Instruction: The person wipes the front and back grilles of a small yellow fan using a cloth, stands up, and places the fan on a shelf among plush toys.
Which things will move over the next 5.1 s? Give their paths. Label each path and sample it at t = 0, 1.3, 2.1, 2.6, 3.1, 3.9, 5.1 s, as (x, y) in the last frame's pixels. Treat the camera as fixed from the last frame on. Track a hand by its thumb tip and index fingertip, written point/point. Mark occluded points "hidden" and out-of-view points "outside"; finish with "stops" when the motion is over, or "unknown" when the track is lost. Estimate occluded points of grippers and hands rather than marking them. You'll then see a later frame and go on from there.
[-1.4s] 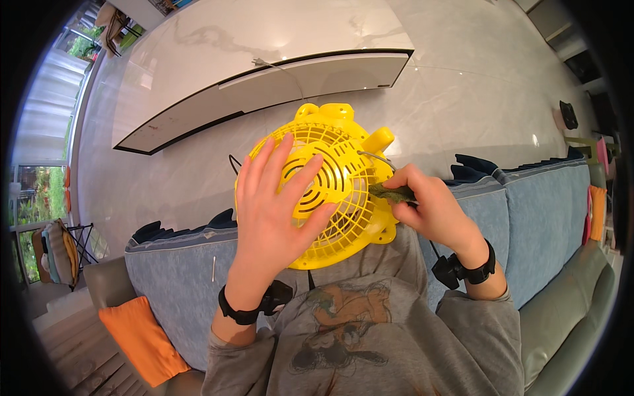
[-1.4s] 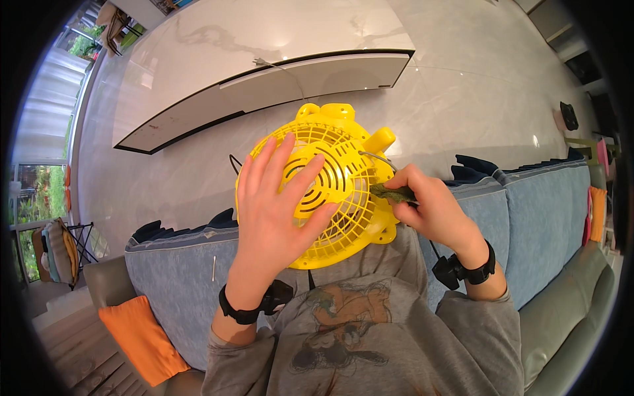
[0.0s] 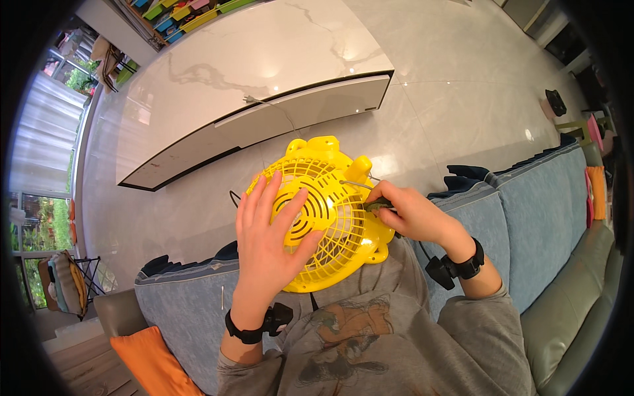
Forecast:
small yellow fan: (315, 218) (313, 217) (312, 218) (305, 222) (300, 229) (303, 222) (306, 223)
dark green cloth: (379, 205) (397, 196) (382, 211) (395, 211) (383, 249) (376, 237) (369, 190)
left hand: (314, 233)/(302, 193) (318, 235)/(305, 195) (317, 234)/(305, 195) (317, 232)/(307, 193) (317, 240)/(302, 189) (281, 202)/(264, 163) (320, 248)/(305, 195)
right hand: (379, 213)/(373, 199) (397, 205)/(390, 191) (384, 220)/(376, 206) (398, 225)/(390, 208) (382, 260)/(378, 243) (374, 241)/(371, 226) (374, 197)/(363, 186)

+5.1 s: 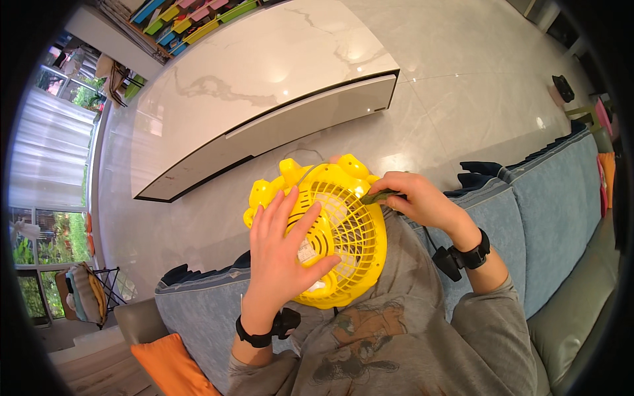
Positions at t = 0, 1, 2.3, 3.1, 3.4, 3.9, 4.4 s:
dark green cloth: (380, 196) (377, 205) (394, 210) (388, 214) (375, 214) (381, 221) (391, 219)
right hand: (387, 202)/(375, 192) (383, 213)/(372, 201) (398, 215)/(387, 203) (392, 222)/(382, 208) (378, 223)/(369, 208) (396, 227)/(384, 221) (386, 228)/(388, 210)

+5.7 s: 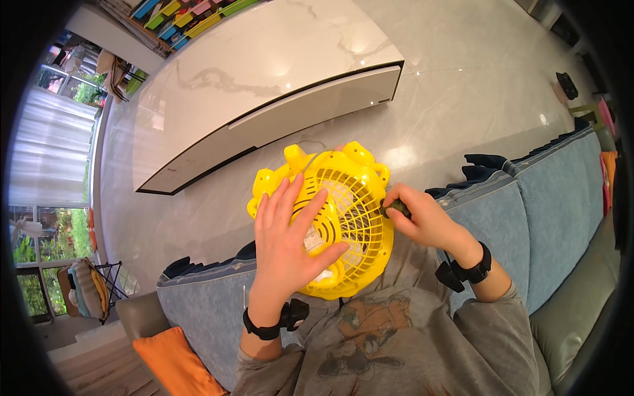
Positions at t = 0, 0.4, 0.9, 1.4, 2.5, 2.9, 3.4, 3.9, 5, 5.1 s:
dark green cloth: (396, 209) (403, 208) (364, 313) (338, 336) (367, 295) (373, 285) (373, 288) (355, 323) (391, 271) (388, 276)
left hand: (342, 245)/(322, 194) (345, 239)/(327, 191) (313, 175)/(298, 159) (329, 142)/(309, 140) (319, 119)/(308, 123) (320, 118)/(313, 127) (298, 96)/(301, 103) (221, 115)/(239, 103) (111, 173)/(126, 149) (126, 157)/(132, 147)
right hand: (391, 215)/(390, 204) (397, 213)/(398, 203) (365, 320)/(322, 291) (338, 351)/(284, 309) (338, 341)/(286, 321) (330, 325)/(277, 307) (337, 346)/(292, 334) (351, 323)/(328, 311) (305, 336)/(329, 316) (309, 344)/(303, 308)

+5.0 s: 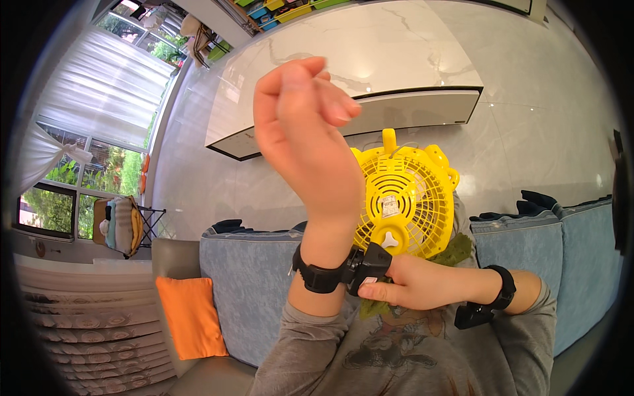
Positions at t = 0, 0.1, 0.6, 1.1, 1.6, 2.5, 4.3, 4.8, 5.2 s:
dark green cloth: (448, 254) (446, 256) (444, 255) (455, 257) (457, 212) (454, 207) (453, 212) (452, 220) (454, 220)
left hand: (281, 78)/(300, 68) (264, 85)/(275, 79) (266, 109)/(266, 108) (381, 185)/(381, 175) (391, 203)/(386, 172) (377, 191)/(375, 165) unknown
right hand: (359, 295)/(380, 289) (362, 303)/(361, 274) (360, 305)/(352, 280) (445, 292)/(446, 276) (455, 221)/(456, 201) (448, 212)/(452, 201) (447, 214)/(454, 204) (446, 220)/(453, 211) (449, 221)/(455, 210)

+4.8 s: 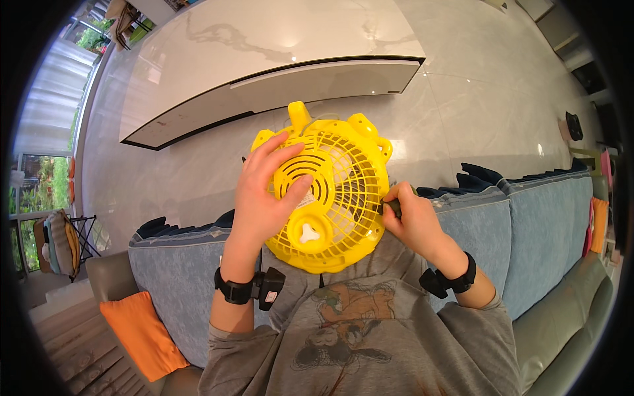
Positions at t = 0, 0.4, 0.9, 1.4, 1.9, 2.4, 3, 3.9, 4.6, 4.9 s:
dark green cloth: (391, 208) (394, 211) (383, 204) (392, 212) (412, 219) (392, 220) (394, 218) (392, 226) (389, 227) (386, 230)
right hand: (383, 209)/(392, 198) (388, 212)/(396, 201) (372, 206)/(380, 194) (382, 220)/(387, 201) (400, 235)/(409, 218) (382, 225)/(391, 210) (382, 221)/(392, 206) (384, 234)/(391, 218) (380, 232)/(388, 217) (372, 236)/(384, 220)

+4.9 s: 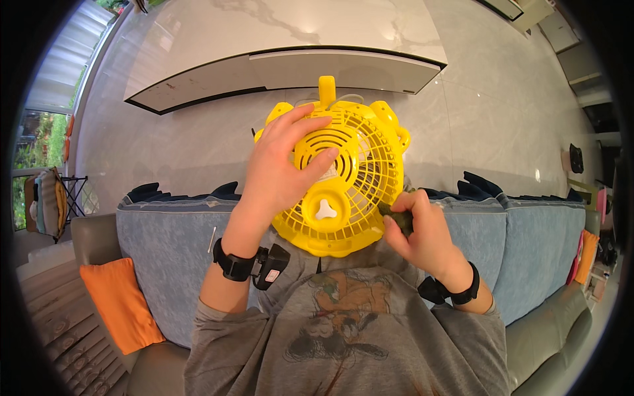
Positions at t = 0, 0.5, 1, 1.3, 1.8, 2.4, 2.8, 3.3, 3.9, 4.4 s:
dark green cloth: (398, 217) (393, 224) (392, 231) (360, 212) (373, 201) (365, 224) (378, 210) (414, 197) (393, 235) (400, 227)
right hand: (382, 222)/(398, 206) (377, 229)/(391, 215) (379, 239)/(391, 224) (349, 215)/(355, 204) (360, 203)/(363, 190) (355, 228)/(352, 218) (363, 215)/(363, 202) (397, 197)/(403, 183) (383, 233)/(387, 227) (389, 227)/(394, 219)

